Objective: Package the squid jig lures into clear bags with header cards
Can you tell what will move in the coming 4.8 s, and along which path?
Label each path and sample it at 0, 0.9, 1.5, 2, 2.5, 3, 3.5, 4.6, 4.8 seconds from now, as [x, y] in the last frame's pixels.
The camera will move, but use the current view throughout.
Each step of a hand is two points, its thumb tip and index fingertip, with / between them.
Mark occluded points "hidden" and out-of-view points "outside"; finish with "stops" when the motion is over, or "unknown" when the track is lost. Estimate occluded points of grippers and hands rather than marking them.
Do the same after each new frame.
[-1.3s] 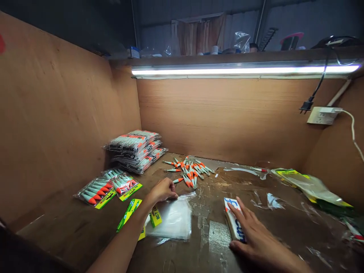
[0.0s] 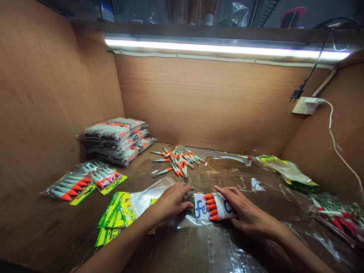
white folded card with blue lettering: [215, 207] [216, 213] [216, 213] [212, 213] [209, 212] [208, 213] [209, 215] [197, 166] [189, 163]
bunch of five orange and white squid jigs: [212, 207] [204, 211] [205, 211] [203, 210] [202, 211] [202, 212] [198, 212] hidden hidden
clear bag with yellow-green header card: [177, 212] [171, 209] [175, 211] [181, 206] [184, 207] [183, 209] [182, 210] [219, 198] [211, 191]
left hand: [192, 206]/[194, 189] [207, 234]/[201, 211] [202, 206]/[201, 212] [207, 225]/[206, 201] [198, 235]/[204, 199] [199, 238]/[205, 199] [204, 239]/[206, 193] [201, 171]/[201, 164] [197, 173]/[199, 162]
right hand: [240, 220]/[216, 188] [226, 230]/[213, 189] [228, 230]/[213, 192] [226, 232]/[212, 208] [224, 230]/[214, 205] [223, 226]/[212, 201] [217, 231]/[207, 205] [234, 198]/[241, 171] [235, 195]/[241, 170]

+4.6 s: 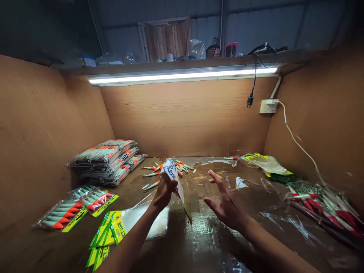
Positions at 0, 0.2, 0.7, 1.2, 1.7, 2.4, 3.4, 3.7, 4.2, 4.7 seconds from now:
white folded card with blue lettering: [173, 176] [163, 174] [160, 190] [154, 182] [149, 175] hidden [187, 163] [189, 184] [192, 185] [192, 185]
bunch of five orange and white squid jigs: hidden hidden hidden hidden [166, 207] hidden [176, 216] [178, 215] [185, 202] [186, 203]
clear bag with yellow-green header card: [182, 199] [173, 194] [175, 214] [171, 213] [167, 212] hidden [180, 224] [182, 223] [187, 209] [185, 213]
left hand: [173, 179]/[179, 174] [169, 182]/[175, 172] [158, 196]/[178, 181] unknown
right hand: [207, 199]/[210, 174] [208, 196]/[211, 173] [205, 190]/[207, 170] [208, 193]/[208, 175] [207, 195]/[206, 176] [195, 164]/[200, 143] [199, 155]/[203, 148] [205, 185]/[206, 177] [192, 201]/[193, 204] [202, 187]/[200, 183]

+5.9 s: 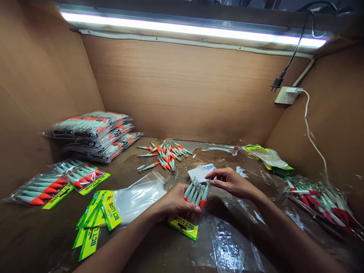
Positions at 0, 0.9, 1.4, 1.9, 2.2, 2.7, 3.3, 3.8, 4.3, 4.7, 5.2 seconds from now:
clear bag with yellow-green header card: [191, 208] [192, 206] [190, 205] [191, 204] [192, 204] [194, 206] [192, 209] [194, 201] [196, 204] [194, 211] [194, 199]
left hand: [202, 212]/[200, 205] [203, 209]/[202, 205] [203, 206]/[200, 203] [203, 205]/[199, 202] [203, 203]/[200, 198] [197, 194]/[193, 190] [201, 198]/[197, 188] [197, 190]/[192, 191] [198, 190]/[192, 191] [202, 201]/[202, 191] [201, 192]/[198, 181]
right hand: [212, 182]/[206, 180] [209, 181]/[211, 185] [213, 184]/[208, 182] [211, 186]/[205, 183] [209, 181]/[207, 181] [210, 180]/[210, 183] [207, 185]/[208, 186] [210, 178]/[210, 181] [210, 179]/[210, 182] [206, 183]/[207, 183] [197, 191]/[201, 193]

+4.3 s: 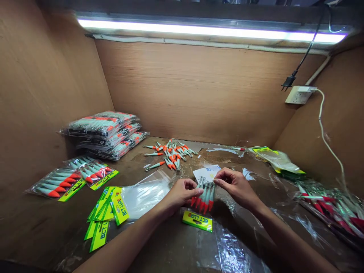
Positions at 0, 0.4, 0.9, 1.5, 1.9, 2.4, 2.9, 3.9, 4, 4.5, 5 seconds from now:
bunch of five orange and white squid jigs: [203, 197] [201, 203] [199, 194] [197, 195] [200, 202] [197, 200] [202, 206] [199, 207] [199, 200] [201, 208] [202, 216]
clear bag with yellow-green header card: [201, 204] [199, 210] [199, 199] [197, 201] [197, 209] [195, 207] [201, 213] [201, 213] [200, 205] [202, 214] [203, 225]
left hand: [203, 190]/[197, 191] [208, 201]/[207, 191] [207, 192]/[203, 181] [207, 193]/[203, 188] [212, 200]/[207, 190] [208, 199]/[206, 188] [201, 180]/[205, 186] [197, 178]/[199, 186] [193, 174]/[199, 176] [199, 178]/[203, 180] [199, 191]/[198, 192]
right hand: [216, 179]/[216, 182] [212, 183]/[212, 183] [203, 191]/[206, 193] [212, 178]/[208, 173] [212, 180]/[210, 171] [212, 186]/[211, 187] [211, 184]/[210, 181] [214, 154]/[210, 158] [235, 148]/[229, 151] [209, 186]/[208, 181] [208, 194]/[205, 192]

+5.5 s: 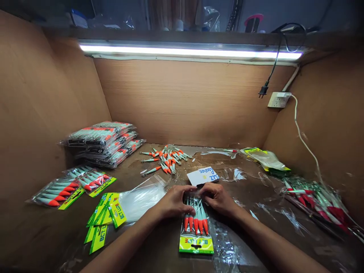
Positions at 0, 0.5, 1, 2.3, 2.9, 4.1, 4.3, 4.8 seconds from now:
white folded card with blue lettering: [203, 176] [203, 176] [203, 176] [194, 173] [175, 191] [175, 188] [178, 189] [180, 190]
bunch of five orange and white squid jigs: [196, 217] [195, 220] [197, 221] [79, 167] stops
clear bag with yellow-green header card: [196, 224] [196, 227] [198, 227] [81, 169] stops
left hand: [196, 215]/[198, 188] [193, 222]/[197, 200] [198, 266]/[203, 207] [84, 179]/[88, 171] [180, 210]/[171, 175] [166, 200]/[174, 172] [169, 203]/[173, 175] [171, 205]/[175, 178]
right hand: [203, 196]/[199, 196] [208, 211]/[195, 204] [223, 199]/[213, 193] [195, 175]/[193, 177] [181, 168]/[182, 162] [182, 191]/[185, 192] [180, 177]/[181, 178] [150, 149]/[154, 151]

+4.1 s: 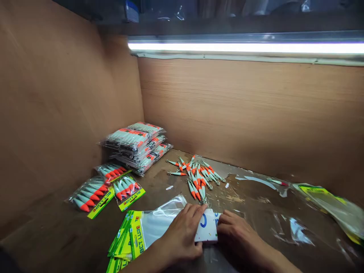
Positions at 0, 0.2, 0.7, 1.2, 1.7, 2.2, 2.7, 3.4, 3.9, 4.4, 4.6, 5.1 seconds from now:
white folded card with blue lettering: [209, 226] [211, 227] [212, 228] [213, 219] [218, 226] [219, 228] [219, 233] [217, 233] [222, 234] [224, 238] [225, 235] [226, 246]
orange and white squid jig: hidden [215, 238] [229, 245] stops
orange and white squid jig: hidden hidden [176, 161] [238, 210] [237, 241] stops
orange and white squid jig: hidden hidden hidden hidden hidden [208, 159] [231, 172] [232, 231] [240, 241] stops
orange and white squid jig: hidden hidden hidden hidden hidden hidden hidden hidden [209, 168] [245, 192] [248, 220] [231, 236]
left hand: [198, 245]/[210, 206] [202, 250]/[208, 209] [202, 252]/[209, 210] [201, 239]/[207, 201] [204, 245]/[212, 205] [204, 247]/[212, 206] [204, 248]/[213, 209] [205, 252]/[213, 207] [205, 256]/[215, 209] [207, 255]/[216, 209] [209, 253]/[217, 208] [211, 269]/[221, 215]
right hand: [219, 235]/[223, 240] [219, 217]/[219, 218] [180, 161]/[184, 164] [245, 210]/[247, 212] [232, 208]/[227, 205] [207, 158]/[209, 157] [234, 181]/[231, 175] [229, 228]/[227, 231] [210, 166]/[211, 162] [251, 191]/[248, 189] [259, 218]/[257, 217] [233, 226]/[230, 226]

